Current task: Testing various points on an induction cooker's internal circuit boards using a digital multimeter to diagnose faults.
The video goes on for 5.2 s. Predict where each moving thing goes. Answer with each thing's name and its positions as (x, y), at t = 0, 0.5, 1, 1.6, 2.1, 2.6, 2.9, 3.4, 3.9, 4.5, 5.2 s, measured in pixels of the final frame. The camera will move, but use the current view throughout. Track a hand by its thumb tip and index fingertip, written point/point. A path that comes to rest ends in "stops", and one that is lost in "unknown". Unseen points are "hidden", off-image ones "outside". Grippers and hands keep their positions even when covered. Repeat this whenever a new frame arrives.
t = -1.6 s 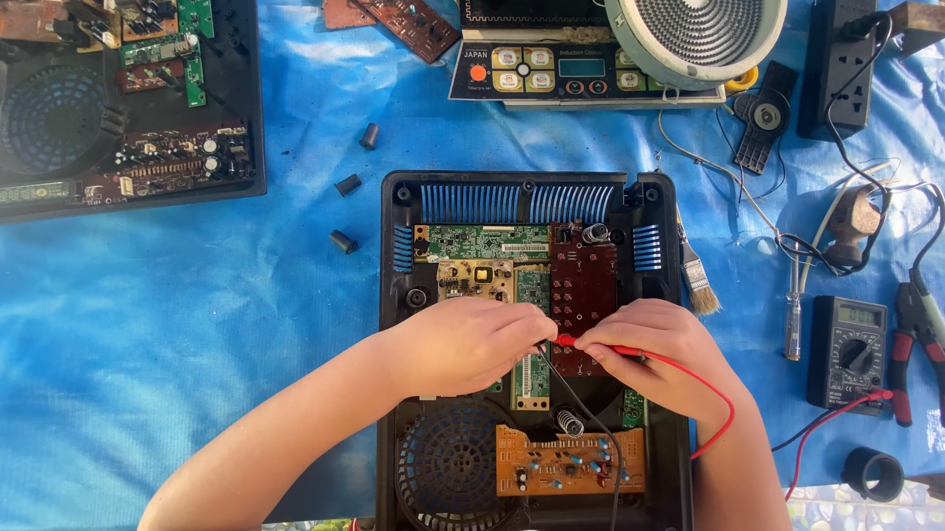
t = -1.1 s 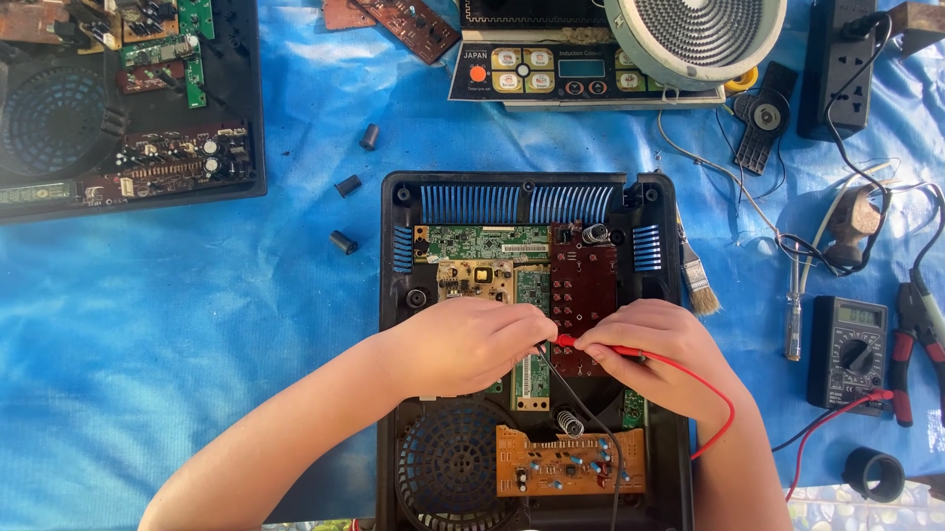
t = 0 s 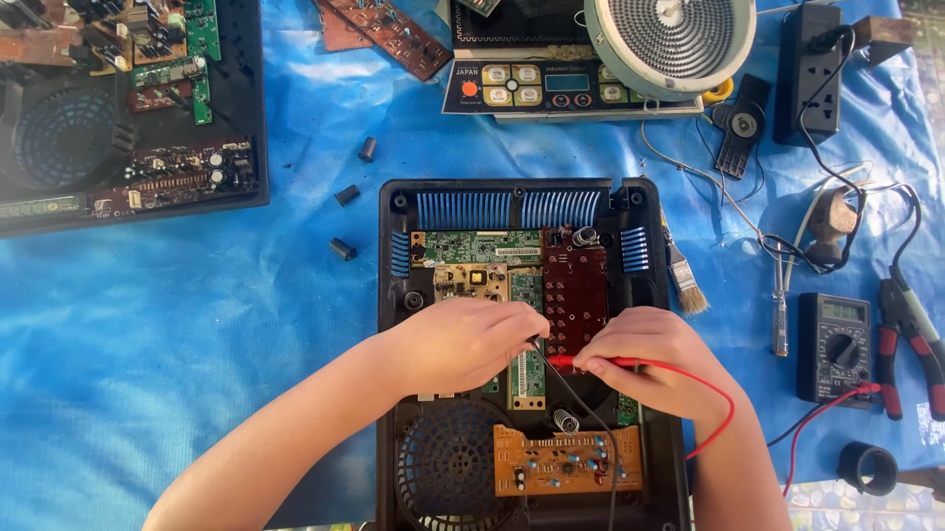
red multimeter probe: (589, 361) (586, 348) (586, 348) (588, 348) (588, 348) (590, 353) (592, 361) (587, 365) (589, 375) stops
black multimeter probe: (534, 341) (535, 340) (534, 339) (534, 338) (533, 333) (533, 349) (533, 363) stops
left hand: (527, 341)/(536, 338) (530, 344)/(533, 342) (529, 345)/(537, 338) (532, 342)/(534, 339) (525, 344)/(540, 331) (525, 355)/(542, 347) (525, 370)/(544, 363) (526, 371)/(543, 365) (526, 370)/(542, 361) (527, 376)/(543, 376) (531, 374)/(543, 368)
right hand: (587, 355)/(583, 371) (587, 347)/(577, 355) (586, 345)/(575, 351) (585, 348)/(575, 351) (585, 352)/(571, 350) (584, 357)/(573, 356) (586, 363)/(573, 366) (581, 369)/(569, 368) (583, 382)/(572, 382) stops

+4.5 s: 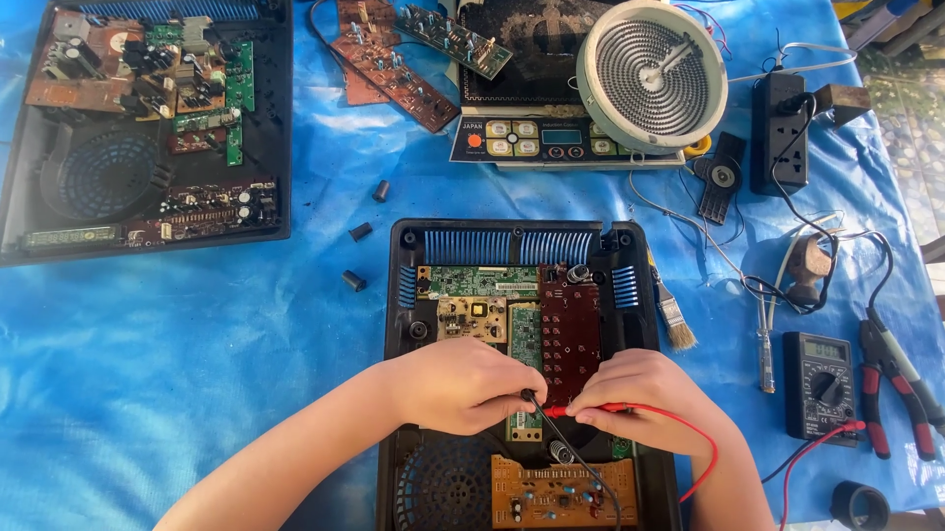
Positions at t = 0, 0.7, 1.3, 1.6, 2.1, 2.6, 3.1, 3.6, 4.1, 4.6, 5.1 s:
red multimeter probe: (580, 410) (582, 406) (585, 392) stops
black multimeter probe: (529, 395) (531, 391) (524, 370) (528, 367) (529, 368) (523, 350) (528, 352) (527, 353) (526, 354) (531, 382) (531, 390)
left hand: (525, 404)/(540, 405) (528, 402)/(540, 397) (521, 371)/(536, 370) (520, 370)/(540, 361) (518, 370)/(539, 362) (510, 347)/(536, 341) (508, 353)/(536, 344) (502, 351)/(531, 348) (499, 353)/(531, 349) (518, 380)/(539, 373) (527, 390)/(541, 389)
right hand: (576, 414)/(566, 416) (574, 409)/(567, 412) (581, 392)/(574, 396) (580, 391)/(571, 394) (579, 391)/(572, 394) (580, 390)/(573, 394) (580, 389)/(574, 394) (579, 391)/(573, 394) (579, 393)/(571, 394) (581, 390)/(577, 397) (585, 382)/(584, 400)

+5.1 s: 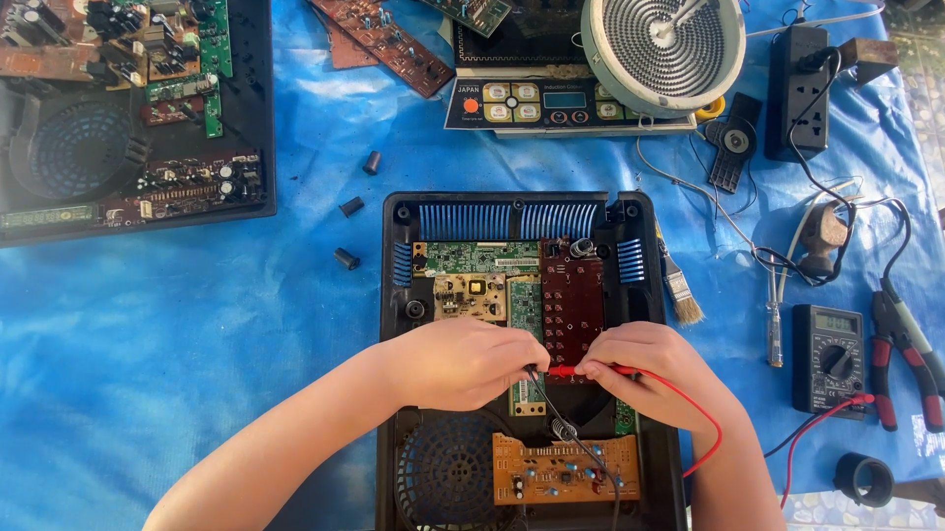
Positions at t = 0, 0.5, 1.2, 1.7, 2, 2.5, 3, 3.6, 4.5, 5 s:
red multimeter probe: (589, 370) (586, 380) (586, 378) (587, 382) (586, 384) (585, 383) (585, 383) (586, 381) (581, 342) (580, 341)
black multimeter probe: (532, 370) (531, 372) (527, 386) (527, 385) (528, 385) (529, 385) (529, 385) (527, 385) (527, 350) (527, 351)
left hand: (527, 370)/(542, 369) (527, 372)/(532, 375) (522, 384)/(544, 397) (521, 381)/(543, 393) (522, 380)/(539, 393) (524, 378)/(537, 393) (523, 379)/(539, 393) (521, 376)/(539, 391) (511, 337)/(529, 345) (510, 340)/(529, 346)
right hand: (588, 360)/(586, 378) (581, 373)/(580, 387) (584, 371)/(578, 382) (582, 377)/(578, 392) (580, 377)/(573, 391) (580, 377)/(574, 391) (580, 377)/(575, 391) (582, 373)/(578, 389) (587, 351)/(567, 347) (587, 349)/(568, 344)

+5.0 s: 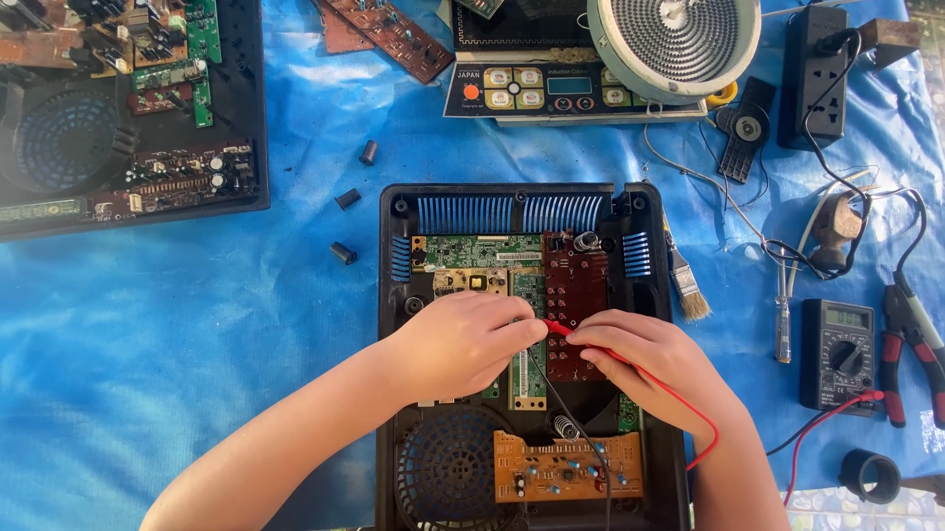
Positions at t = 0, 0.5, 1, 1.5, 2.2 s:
right hand: (590, 348)/(571, 343) (589, 343)/(568, 328) (581, 341)/(562, 323) (577, 344)/(558, 328) (578, 345)/(558, 330)

